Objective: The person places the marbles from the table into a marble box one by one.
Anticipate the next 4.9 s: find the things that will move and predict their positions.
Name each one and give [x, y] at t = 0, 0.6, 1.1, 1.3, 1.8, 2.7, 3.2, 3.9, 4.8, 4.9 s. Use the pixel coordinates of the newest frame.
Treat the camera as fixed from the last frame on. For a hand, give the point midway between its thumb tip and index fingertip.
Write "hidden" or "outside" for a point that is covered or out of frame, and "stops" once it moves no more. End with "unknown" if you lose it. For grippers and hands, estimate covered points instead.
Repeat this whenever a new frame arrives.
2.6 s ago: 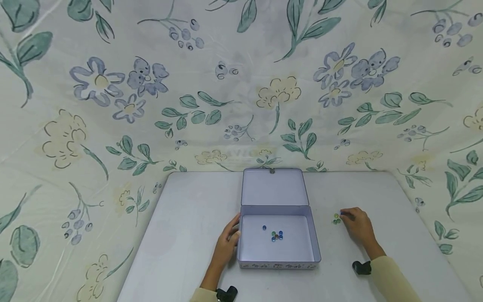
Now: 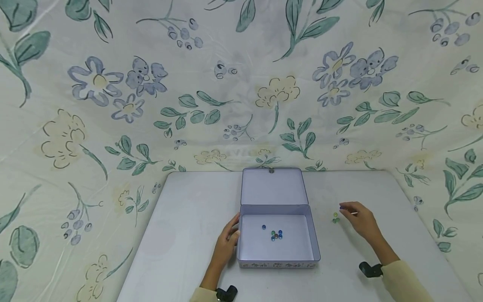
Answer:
blue glass marble: [341, 206] [335, 206] [328, 203] [324, 202] [315, 201] [296, 201] [283, 202] [270, 209] [269, 212] [269, 213]
right hand: [327, 206] [321, 206] [313, 203] [310, 202] [301, 201] [281, 200] [269, 202] [256, 208] [255, 212] [255, 213]

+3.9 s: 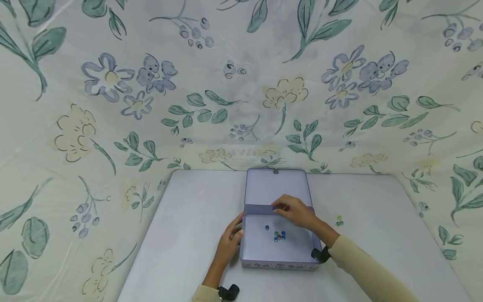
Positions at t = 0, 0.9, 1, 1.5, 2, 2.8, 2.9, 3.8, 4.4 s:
blue glass marble: [275, 210] [273, 213] [273, 214] [270, 219] [269, 225] [271, 229] stops
right hand: [261, 208] [259, 212] [259, 213] [257, 218] [255, 223] [256, 227] stops

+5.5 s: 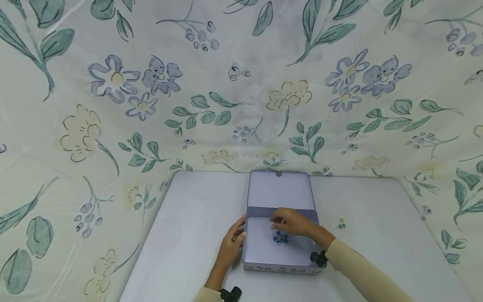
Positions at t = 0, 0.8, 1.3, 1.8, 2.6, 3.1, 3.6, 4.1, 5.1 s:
right hand: [259, 223] [277, 218] [295, 213] [314, 210] [331, 214] [331, 221] [331, 223] stops

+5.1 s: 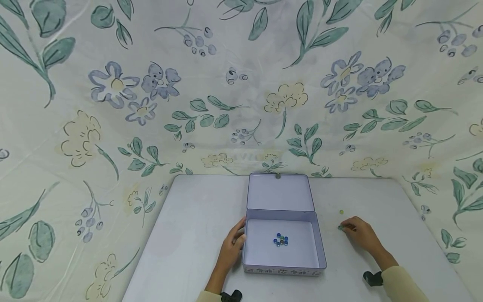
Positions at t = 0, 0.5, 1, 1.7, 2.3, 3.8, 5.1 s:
green glass marble: [342, 226] [343, 225] [345, 224] [341, 220] [340, 218] [329, 214] [297, 208]
right hand: [329, 227] [330, 226] [332, 226] [328, 221] [326, 218] [316, 214] [285, 208]

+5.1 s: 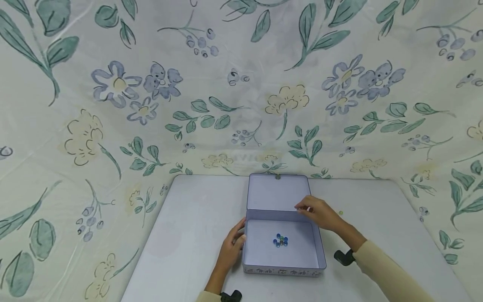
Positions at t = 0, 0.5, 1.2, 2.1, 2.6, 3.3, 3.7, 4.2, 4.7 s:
green glass marble: [297, 209] [285, 212] [276, 217] [273, 223] [272, 222] [270, 226] [270, 229] [271, 233] [273, 235]
right hand: [284, 209] [273, 212] [263, 219] [259, 224] [259, 223] [258, 227] [257, 229] [258, 231] [259, 234]

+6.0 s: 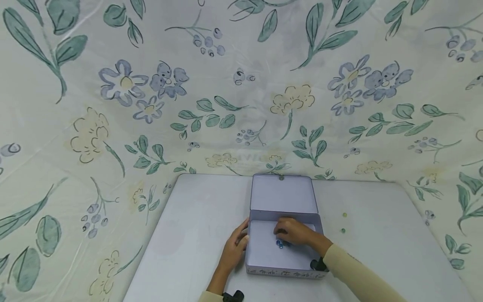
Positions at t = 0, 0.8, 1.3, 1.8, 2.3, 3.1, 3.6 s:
right hand: [262, 234] [264, 224] [281, 213] [317, 203] [327, 211] [331, 223] [330, 226]

